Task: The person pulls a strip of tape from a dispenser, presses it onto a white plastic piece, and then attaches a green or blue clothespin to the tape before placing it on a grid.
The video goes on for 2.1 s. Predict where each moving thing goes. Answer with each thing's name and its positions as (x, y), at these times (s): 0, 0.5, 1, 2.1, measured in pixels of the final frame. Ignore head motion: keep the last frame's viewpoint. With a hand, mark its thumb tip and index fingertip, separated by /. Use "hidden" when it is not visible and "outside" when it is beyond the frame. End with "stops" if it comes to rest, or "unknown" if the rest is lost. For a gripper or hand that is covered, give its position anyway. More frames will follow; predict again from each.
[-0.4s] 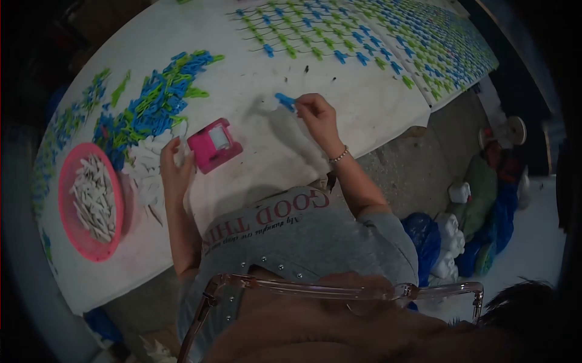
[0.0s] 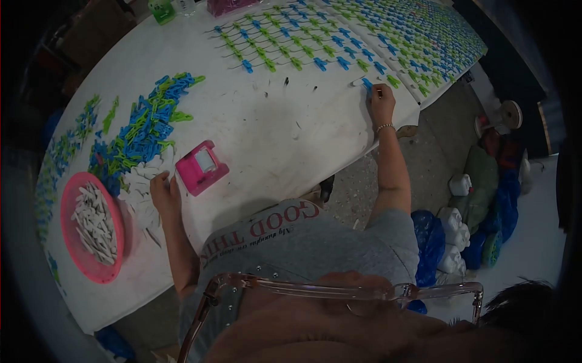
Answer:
blue clothespin: (367, 83) (374, 77) (368, 77) (331, 103)
left hand: (172, 179)/(167, 172) (173, 178)/(168, 173) (153, 178)/(152, 178) (169, 160)/(167, 158)
right hand: (374, 88)/(374, 87) (380, 78)/(380, 78) (369, 76)/(372, 73) (196, 161)/(190, 157)

